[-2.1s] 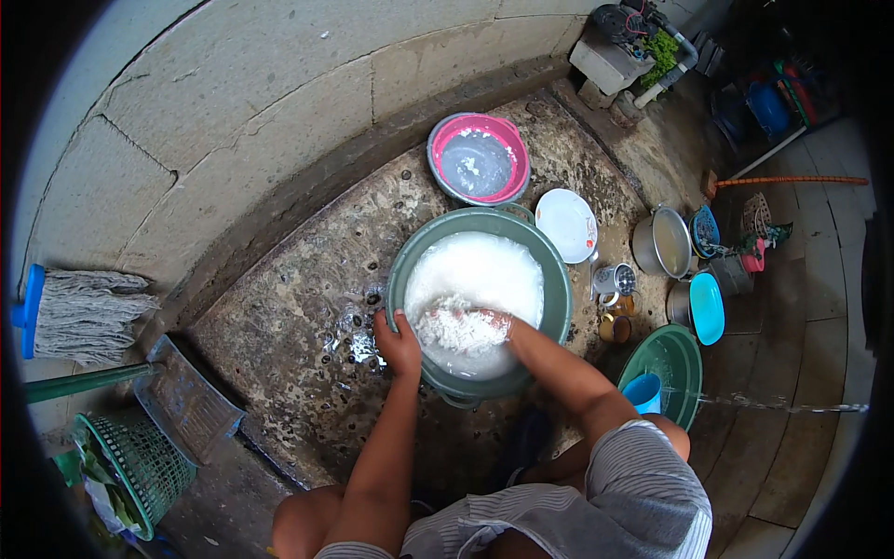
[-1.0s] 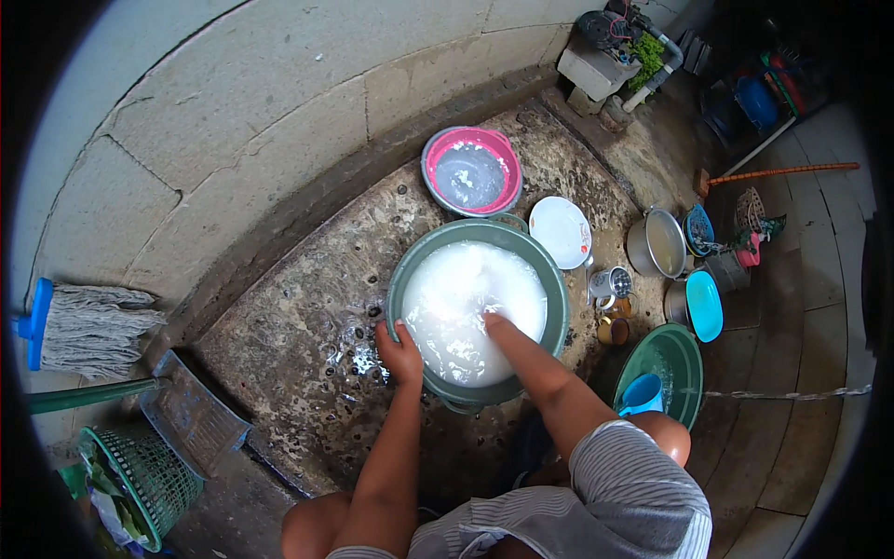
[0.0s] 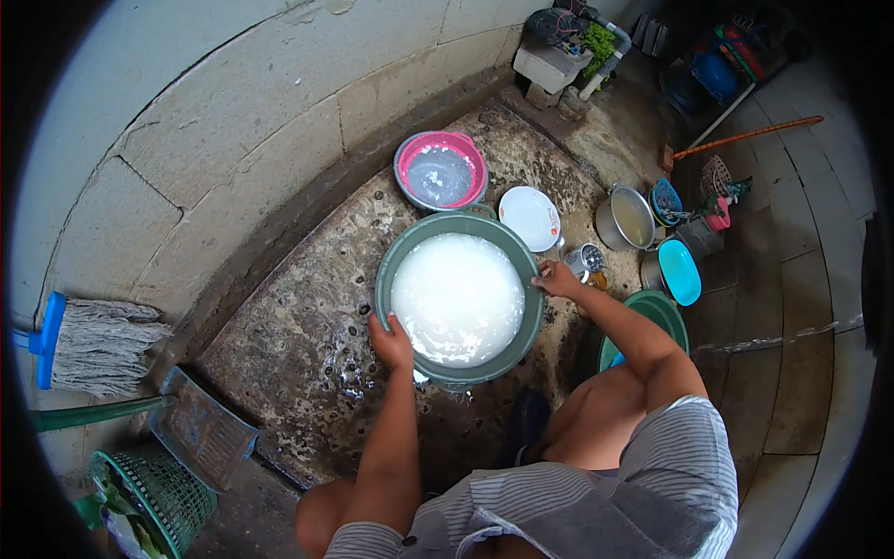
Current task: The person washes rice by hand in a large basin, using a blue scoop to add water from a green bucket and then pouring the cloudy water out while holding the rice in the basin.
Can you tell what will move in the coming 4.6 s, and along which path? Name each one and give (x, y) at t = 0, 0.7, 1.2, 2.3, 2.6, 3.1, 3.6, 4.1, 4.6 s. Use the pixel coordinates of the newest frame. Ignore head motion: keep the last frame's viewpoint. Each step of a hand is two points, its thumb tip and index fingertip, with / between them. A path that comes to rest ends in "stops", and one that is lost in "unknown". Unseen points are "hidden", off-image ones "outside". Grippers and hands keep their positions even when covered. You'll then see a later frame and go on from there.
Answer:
large gray-green basin of rice: (460, 299) (447, 304) (444, 307) (433, 307) (439, 306) (420, 313) (428, 311) stops
left hand: (391, 315)/(383, 316) (368, 321)/(360, 318) (363, 322)/(364, 321) (354, 343)/(352, 339) (360, 341)/(365, 336) (346, 348)/(345, 345) (350, 346)/(356, 339) stops
right hand: (530, 283)/(539, 273) (525, 285)/(529, 275) (529, 286)/(529, 271) (516, 284)/(525, 275) (522, 286)/(527, 274) (502, 287)/(506, 272) stops

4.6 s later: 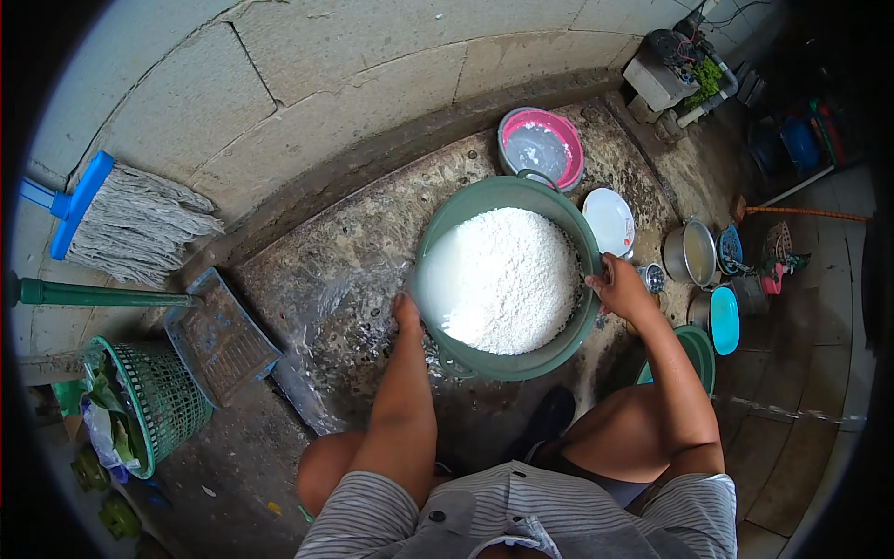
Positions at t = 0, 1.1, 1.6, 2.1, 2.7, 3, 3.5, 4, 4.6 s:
blue plastic water scoop: (656, 383) (656, 383) (656, 383) (656, 383) (656, 383) (656, 383) (656, 383) (656, 383) (647, 406)
left hand: (403, 290)/(411, 290) (397, 291)/(406, 289) (398, 290)/(409, 288) (399, 289)/(409, 286) (404, 289)/(414, 287) (408, 288)/(419, 286) (410, 268)/(421, 269) (408, 238)/(418, 241) (440, 261)/(427, 244)
right hand: (591, 281)/(595, 266) (583, 282)/(590, 268) (582, 282)/(593, 270) (580, 285)/(591, 271) (582, 286)/(593, 272) (586, 288)/(597, 267) (601, 281)/(612, 269) (663, 240)/(662, 223) (627, 391)/(624, 395)

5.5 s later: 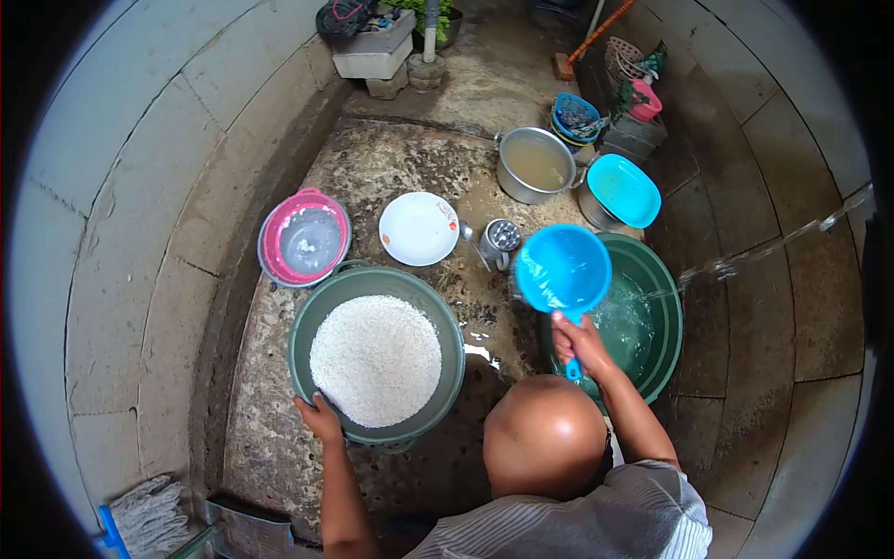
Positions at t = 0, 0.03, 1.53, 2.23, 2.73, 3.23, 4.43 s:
blue plastic water scoop: (563, 273) (547, 273) (576, 314) (522, 271) (416, 263) (629, 295) (379, 335)
left hand: (313, 396)/(296, 394) (313, 396)/(293, 395) (313, 401)/(303, 401) (318, 395)/(309, 397) (320, 395)/(311, 396) (327, 392)/(318, 393) (324, 390)/(313, 369)
right hand: (559, 313)/(561, 331) (543, 314)/(549, 332) (559, 336)/(558, 344) (529, 310)/(538, 324) (461, 305)/(460, 281) (609, 329)/(622, 321) (447, 347)/(458, 339)

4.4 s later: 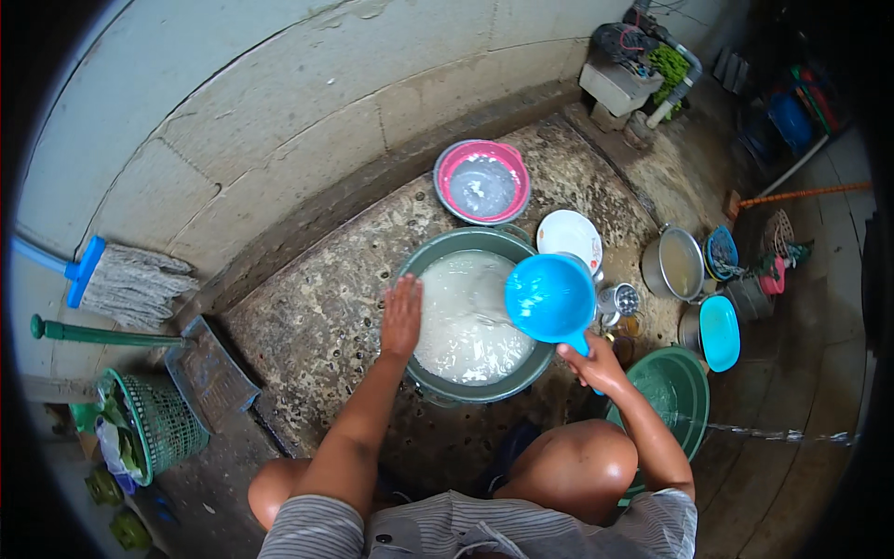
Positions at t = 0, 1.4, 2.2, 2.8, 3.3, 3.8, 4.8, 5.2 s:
blue plastic water scoop: (550, 299) (634, 428) (614, 388) stops
left hand: (410, 307)/(418, 282) (415, 310)/(413, 291) (428, 326)/(419, 318) (410, 332)/(401, 326) stops
right hand: (561, 348)/(565, 349) (648, 425)/(667, 408) (460, 286)/(464, 298) (453, 309)/(431, 323) (490, 301)/(483, 291) (479, 306)/(471, 313) (448, 297)/(463, 285) (458, 307)/(443, 322)

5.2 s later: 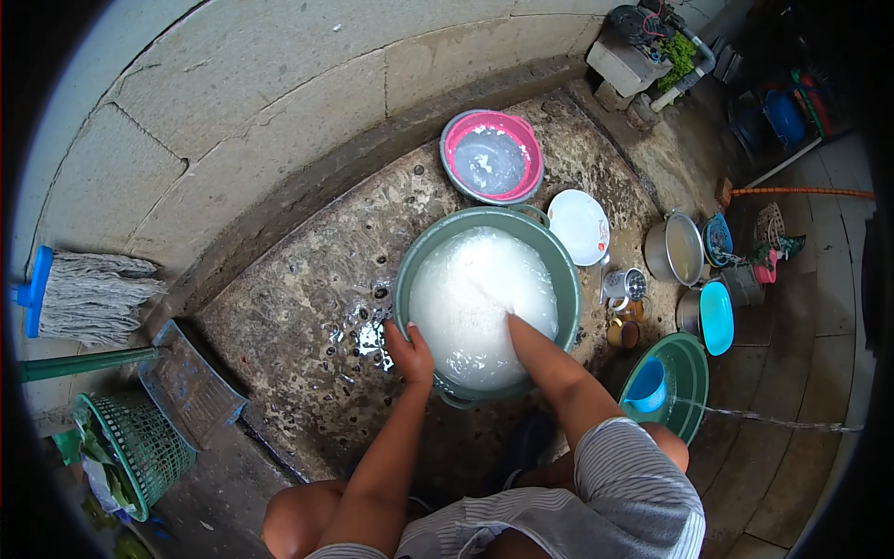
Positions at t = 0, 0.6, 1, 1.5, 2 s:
right hand: (460, 294)/(441, 310) (458, 280)/(448, 272) (442, 296)/(433, 286) (461, 326)/(442, 325) (504, 277)/(519, 274)

